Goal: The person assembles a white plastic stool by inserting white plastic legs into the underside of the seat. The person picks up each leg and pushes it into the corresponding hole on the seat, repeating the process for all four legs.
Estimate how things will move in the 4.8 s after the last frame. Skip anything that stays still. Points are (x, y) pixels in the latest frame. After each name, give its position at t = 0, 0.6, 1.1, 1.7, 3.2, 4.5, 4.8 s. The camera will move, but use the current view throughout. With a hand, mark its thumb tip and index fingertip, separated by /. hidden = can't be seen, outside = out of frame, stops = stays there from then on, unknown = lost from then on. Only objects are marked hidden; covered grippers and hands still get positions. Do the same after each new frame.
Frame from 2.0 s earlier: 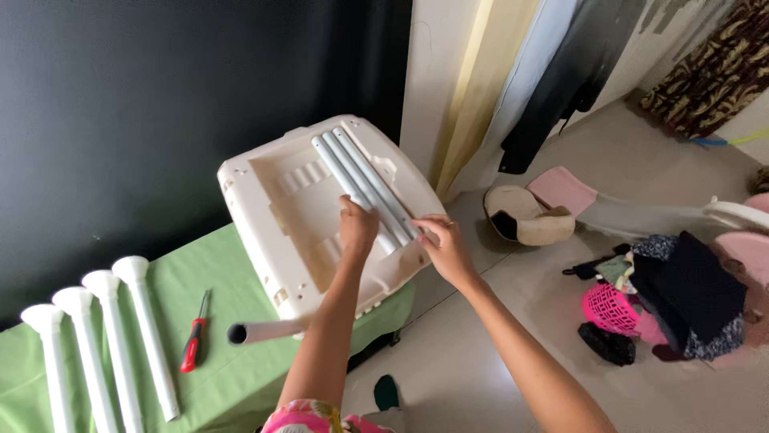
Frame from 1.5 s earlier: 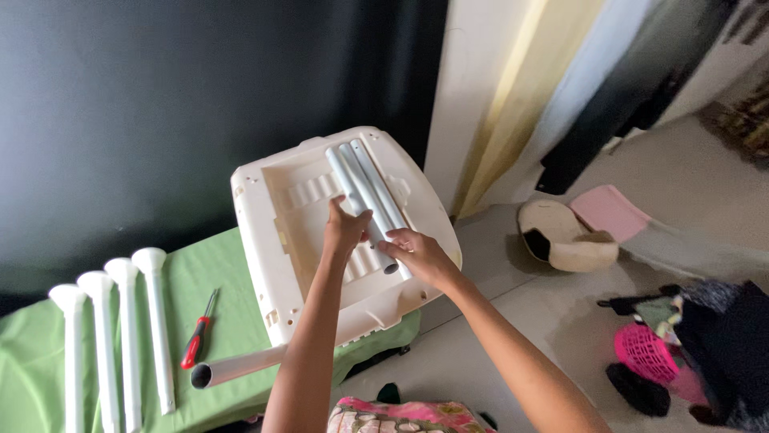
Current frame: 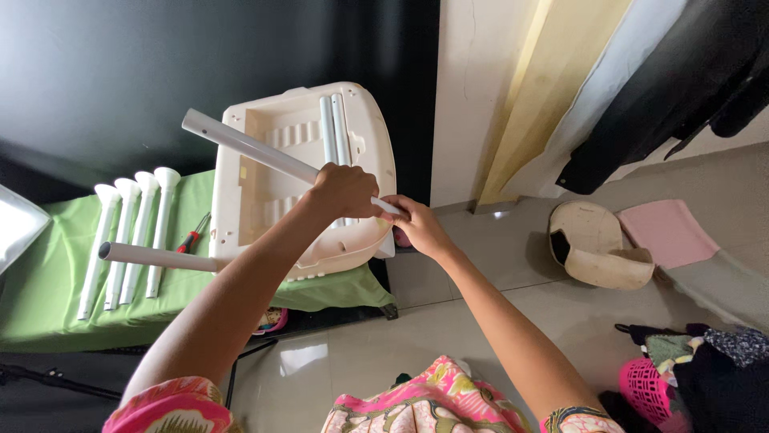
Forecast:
white tube leg: (294, 167) (292, 182) (310, 174) (357, 194) (398, 184) (400, 206) (389, 178)
left hand: (387, 224)/(368, 199) (380, 225)/(366, 205) (376, 222)/(370, 213) (379, 230)/(373, 223) (386, 123)/(384, 160) (383, 162)/(396, 184) (376, 130)/(382, 156)
right hand: (385, 215)/(382, 200) (384, 217)/(377, 206) (394, 223)/(384, 219) (392, 228)/(386, 230) (387, 226)/(368, 214) (383, 210)/(382, 207) (387, 218)/(376, 214)

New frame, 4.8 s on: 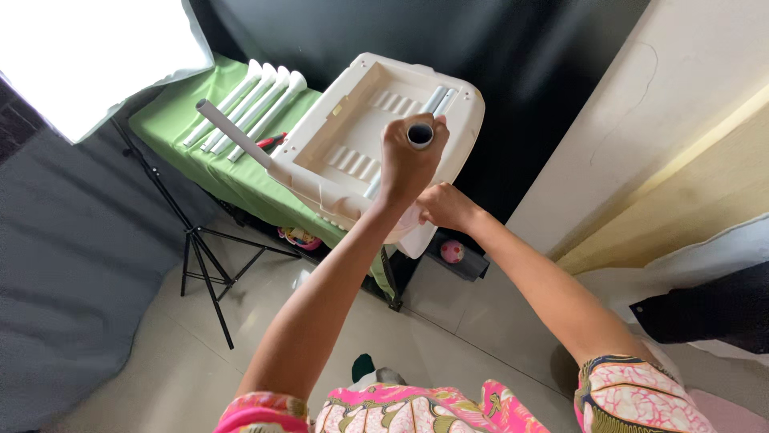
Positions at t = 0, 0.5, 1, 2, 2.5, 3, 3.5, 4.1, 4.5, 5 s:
white tube leg: (413, 168) (422, 173) (417, 188) (406, 199) (412, 231) stops
white tube leg: (427, 108) (427, 108) (427, 108) (427, 108) (427, 108) (398, 147) (380, 142) (346, 99) (440, 95) (633, 96)
left hand: (441, 123)/(432, 150) (460, 151)/(450, 166) (442, 159)/(428, 178) (423, 195)/(406, 206) (406, 197)/(410, 176) (393, 186)/(379, 174) (384, 171)/(382, 174) (348, 116)/(370, 133) (365, 29)/(394, 35) (485, 54)/(509, 44)
right hand: (422, 214)/(414, 203) (410, 220)/(414, 206) (407, 224)/(415, 206) (405, 218)/(418, 212) (404, 227)/(403, 213) (426, 194)/(410, 177) (416, 172)/(409, 162) (375, 135)/(376, 114) (439, 86)/(442, 90) (517, 108)/(515, 118)

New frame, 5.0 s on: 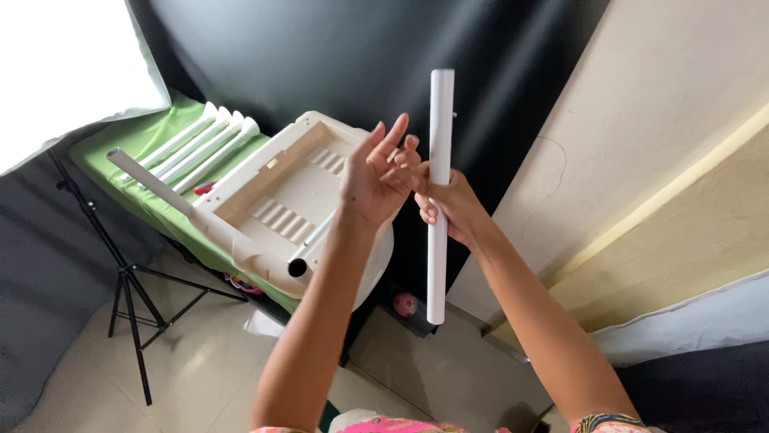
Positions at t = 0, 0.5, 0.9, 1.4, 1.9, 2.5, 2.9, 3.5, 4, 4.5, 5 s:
white tube leg: (439, 198) (438, 231) (425, 218) (393, 178) (341, 182) (337, 160) (327, 145) (380, 149) (391, 153) (448, 110) (420, 127)
left hand: (379, 124)/(405, 117) (407, 169)/(405, 156) (389, 173)/(396, 166) (408, 172)/(395, 165) (419, 185)/(400, 178) (409, 179)/(393, 183) (396, 184)/(388, 177) (400, 196)/(388, 188) (395, 200)/(382, 186) (462, 108)/(474, 78) (441, 100)/(427, 125)
right hand: (409, 175)/(412, 183) (425, 184)/(420, 192) (434, 175)/(418, 182) (430, 160)/(421, 159) (422, 180)/(418, 177) (417, 179)/(408, 180) (413, 184)/(403, 186) (407, 204)/(396, 209) (400, 202)/(394, 210) (407, 196)/(398, 193) (404, 194)/(397, 188)

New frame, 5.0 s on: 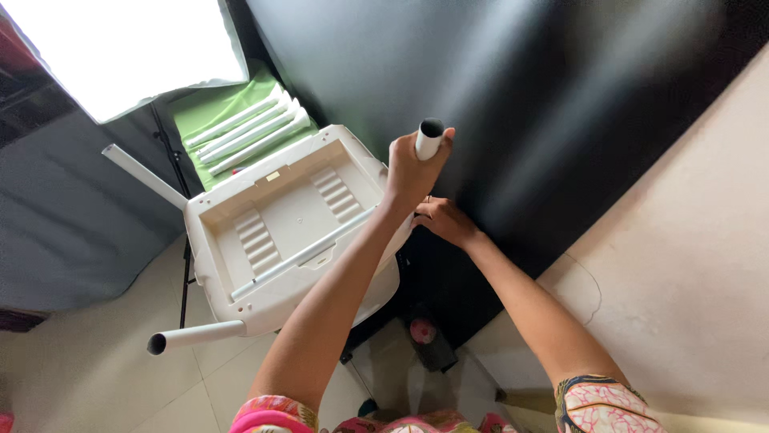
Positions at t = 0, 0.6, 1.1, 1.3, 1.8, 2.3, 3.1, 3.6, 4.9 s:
white tube leg: (421, 162) (419, 179) (413, 193) (403, 176) (409, 181) (422, 175) (416, 181) (416, 182) (416, 199)
left hand: (453, 134)/(434, 160) (460, 154)/(442, 171) (448, 165)/(442, 173) (427, 148)/(420, 167) (432, 149)/(425, 160) (449, 152)/(436, 165) (434, 164)/(426, 160) (391, 264)/(368, 206) (392, 266)/(373, 205)
right hand: (412, 220)/(407, 210) (414, 231)/(407, 210) (422, 230)/(413, 227) (410, 239)/(401, 211) (410, 220)/(408, 212) (403, 219)/(401, 208) (405, 218)/(400, 204) (388, 187)/(396, 202) (396, 187)/(401, 205)

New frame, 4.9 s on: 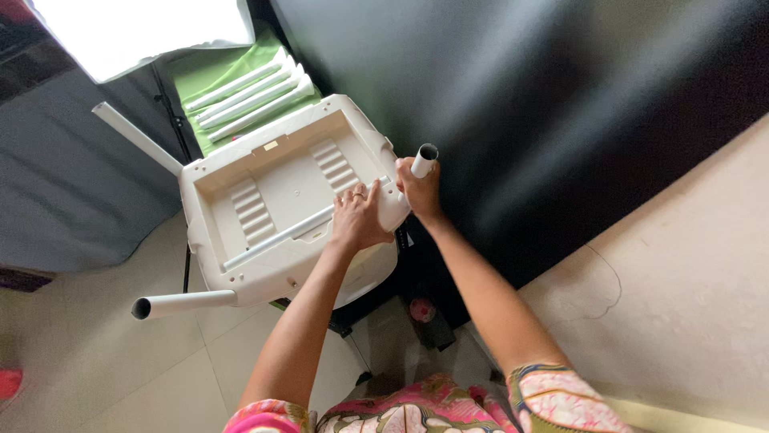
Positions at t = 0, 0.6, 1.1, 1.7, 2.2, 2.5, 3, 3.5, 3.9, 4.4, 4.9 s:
white tube leg: (418, 173) (419, 178) (420, 173) (421, 172) (430, 149) stops
white tube leg: (304, 225) (304, 225) (304, 225) (304, 225) (304, 238) (305, 234) (259, 148) (65, 95) outside outside outside
left hand: (389, 241)/(374, 178) (393, 241)/(375, 179) (396, 241)/(374, 178) (394, 244)/(376, 180) (370, 208)/(352, 202) (343, 211)/(339, 214) (296, 121)/(300, 114) (82, 58)/(109, 58) (30, 65)/(14, 58) (83, 94)/(88, 79) (124, 27)/outside
right hand: (398, 160)/(402, 179) (410, 155)/(408, 170) (412, 150)/(404, 170) (405, 159)/(402, 177) (414, 202)/(422, 174) (387, 243)/(399, 218) (340, 222)/(339, 206) (201, 179)/(206, 146) (83, 176)/(97, 134) (88, 117)/(95, 82) outside/(167, 14)

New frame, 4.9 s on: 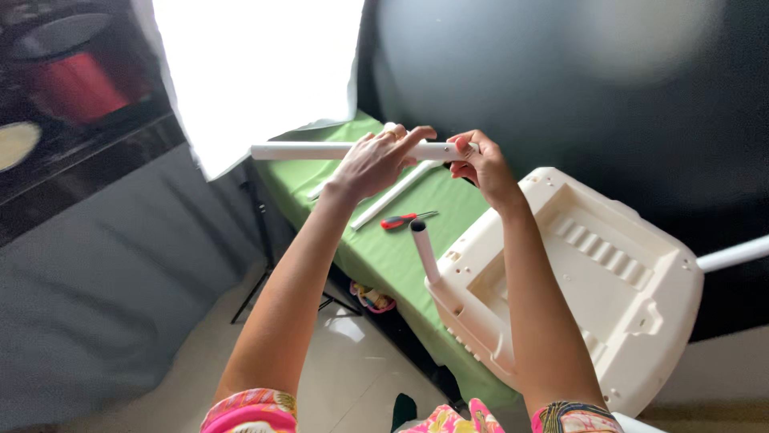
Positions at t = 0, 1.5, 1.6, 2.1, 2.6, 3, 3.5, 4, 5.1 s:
white tube leg: (364, 152) (493, 107) (504, 108) (574, 101) (582, 126) (572, 120) (574, 130) (555, 72) (581, 72)
left hand: (419, 163)/(431, 134) (528, 160)/(544, 155) (535, 158)/(545, 157) (565, 169)/(568, 163) (552, 185)/(557, 176) (550, 180)/(556, 172) (561, 187)/(559, 178) (584, 124)/(580, 122) (628, 81)/(620, 97)
right hand: (462, 135)/(450, 144) (501, 222)/(564, 202) (502, 220)/(565, 200) (503, 220)/(567, 203) (555, 161)/(569, 165) (548, 176)/(559, 178) (551, 171)/(567, 177) (553, 174)/(566, 177) (558, 184)/(571, 182)

